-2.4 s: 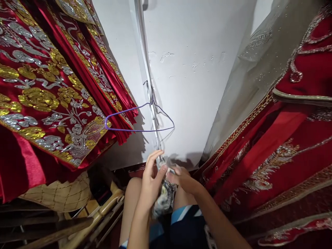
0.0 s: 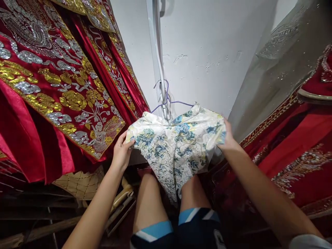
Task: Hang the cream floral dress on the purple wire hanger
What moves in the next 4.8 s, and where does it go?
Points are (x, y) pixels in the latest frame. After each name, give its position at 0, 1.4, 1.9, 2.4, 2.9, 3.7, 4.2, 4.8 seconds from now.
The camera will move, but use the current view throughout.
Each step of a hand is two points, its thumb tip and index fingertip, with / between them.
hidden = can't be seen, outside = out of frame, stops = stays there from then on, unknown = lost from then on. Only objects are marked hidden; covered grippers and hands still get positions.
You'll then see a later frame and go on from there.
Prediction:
cream floral dress: (174, 145) hidden (153, 151) (157, 149) (159, 148) (158, 143) (165, 141) (179, 157)
purple wire hanger: (169, 109) hidden hidden (163, 118) stops
right hand: (217, 114)/(205, 123) (185, 177)/(171, 172) (174, 166)/(175, 170) (181, 163)/(184, 175) (168, 171)/(166, 181) (166, 120)/(163, 125) (163, 134)/(164, 140) (195, 169)/(198, 183)

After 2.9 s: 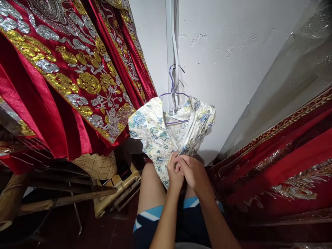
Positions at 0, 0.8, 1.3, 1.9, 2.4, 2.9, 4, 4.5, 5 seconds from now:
cream floral dress: (169, 137) (168, 132) (176, 130) (188, 147) (181, 171) (185, 157) (177, 139) (186, 131) (179, 141)
purple wire hanger: (174, 106) (174, 106) (174, 106) (174, 106) (174, 106) (174, 106) (177, 100) (178, 95) (173, 98)
left hand: (181, 159)/(182, 154) (173, 143)/(175, 144) (144, 99)/(147, 98) (160, 138)/(160, 140) (178, 140)/(181, 133) (180, 152)/(182, 139) (150, 111)/(154, 108) (149, 104)/(151, 103) (147, 106)/(146, 106)
right hand: (177, 159)/(175, 169) (178, 108)/(175, 113) (174, 123)/(174, 129) (204, 160)/(206, 173) (179, 153)/(181, 154) (183, 137)/(183, 138) (206, 110)/(209, 99) unknown

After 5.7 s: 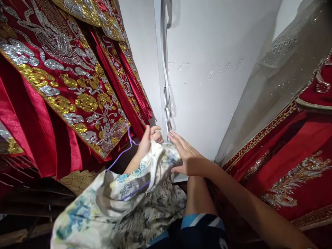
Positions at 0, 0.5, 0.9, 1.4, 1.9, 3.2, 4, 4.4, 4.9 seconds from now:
cream floral dress: (132, 201) (165, 146) (173, 151) (156, 148) (158, 149) (170, 147) (176, 150) (181, 160) (179, 195)
purple wire hanger: (127, 166) (179, 112) (171, 119) (168, 118) stops
left hand: (148, 122)/(160, 130) (141, 144)/(151, 140) (166, 168)/(159, 159) (175, 176)/(170, 165) (160, 173)/(144, 169) (173, 126)/(176, 125) (145, 155)/(148, 151) (162, 163)/(164, 167) (177, 167)/(180, 163)
right hand: (172, 171)/(166, 137) (196, 134)/(201, 114) (199, 144)/(200, 125) (176, 167)/(181, 176) (179, 167)/(181, 177) (174, 127)/(174, 133) (184, 164)/(186, 173) (187, 172)/(192, 182) (174, 183)/(175, 179)

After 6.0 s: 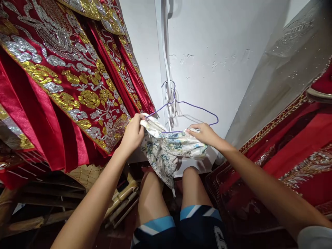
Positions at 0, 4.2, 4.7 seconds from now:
cream floral dress: (167, 149) (163, 148) (168, 140)
purple wire hanger: (177, 116) (156, 119) (156, 119)
left hand: (142, 125)/(146, 120) (153, 168)/(145, 165) (176, 169)/(178, 171)
right hand: (186, 131)/(187, 134) (179, 170)/(182, 177) (174, 133)/(173, 137)

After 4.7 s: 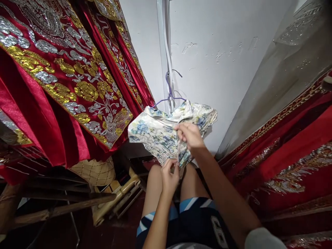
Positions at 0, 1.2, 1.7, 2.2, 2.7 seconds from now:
cream floral dress: (170, 135) (172, 139) (183, 151) (178, 177) (172, 155)
right hand: (176, 128)/(175, 131) (178, 152)/(180, 157) (191, 157)/(186, 165) unknown

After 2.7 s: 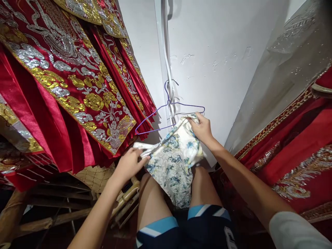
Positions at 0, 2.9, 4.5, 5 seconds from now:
cream floral dress: (174, 159) hidden (164, 142) (170, 147)
right hand: (188, 118)/(195, 124) (187, 200)/(169, 175) (198, 129)/(199, 110) (184, 164)/(189, 176)

